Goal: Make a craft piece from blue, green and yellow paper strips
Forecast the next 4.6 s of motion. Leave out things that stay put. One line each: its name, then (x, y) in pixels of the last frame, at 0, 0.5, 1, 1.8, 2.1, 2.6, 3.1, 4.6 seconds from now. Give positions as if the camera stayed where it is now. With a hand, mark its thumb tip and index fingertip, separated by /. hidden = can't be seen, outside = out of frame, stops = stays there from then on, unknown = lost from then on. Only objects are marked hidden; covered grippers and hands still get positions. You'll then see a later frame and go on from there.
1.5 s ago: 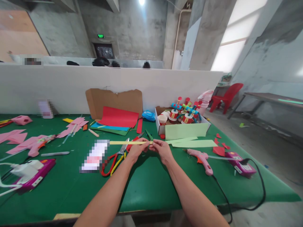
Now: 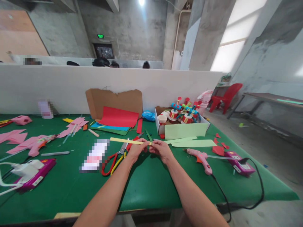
joined green and yellow paper strips: (150, 144) (150, 142) (150, 144) (149, 142) (149, 142) (150, 143) (150, 143) (157, 135)
right hand: (150, 143)/(152, 143) (150, 142)/(152, 142) (149, 142)/(152, 144) (149, 141)/(151, 142) (150, 141)/(153, 142) (152, 139)/(152, 139) (150, 142)/(151, 141) (155, 138)/(157, 138)

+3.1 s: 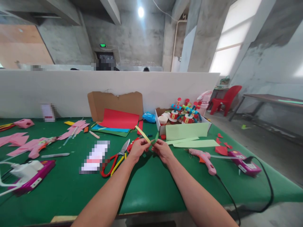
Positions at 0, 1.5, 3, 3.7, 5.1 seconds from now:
joined green and yellow paper strips: (151, 143) (158, 135) (151, 142) stops
right hand: (151, 142)/(152, 141) (156, 137)/(158, 138) (149, 144)/(149, 142) (150, 142)/(151, 141) (150, 142)/(152, 140)

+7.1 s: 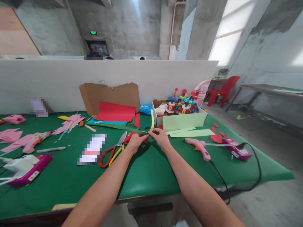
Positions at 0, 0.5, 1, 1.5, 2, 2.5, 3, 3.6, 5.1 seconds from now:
right hand: (148, 132)/(150, 134) (152, 126)/(152, 130) (152, 128)/(153, 132) (148, 133)/(149, 133) (148, 132)/(150, 131) (148, 132)/(149, 132) (148, 132)/(149, 133) (149, 130)/(150, 130) (148, 133)/(152, 133)

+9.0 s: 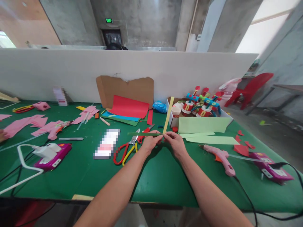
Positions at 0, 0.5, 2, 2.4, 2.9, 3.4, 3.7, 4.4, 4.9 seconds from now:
right hand: (163, 134)/(164, 135) (163, 134)/(163, 133) (172, 128)/(170, 130) (172, 134)/(169, 131) (176, 127)/(173, 128) (173, 129)/(171, 129) (164, 133)/(164, 132) (163, 134)/(164, 135) (163, 135)/(164, 135)

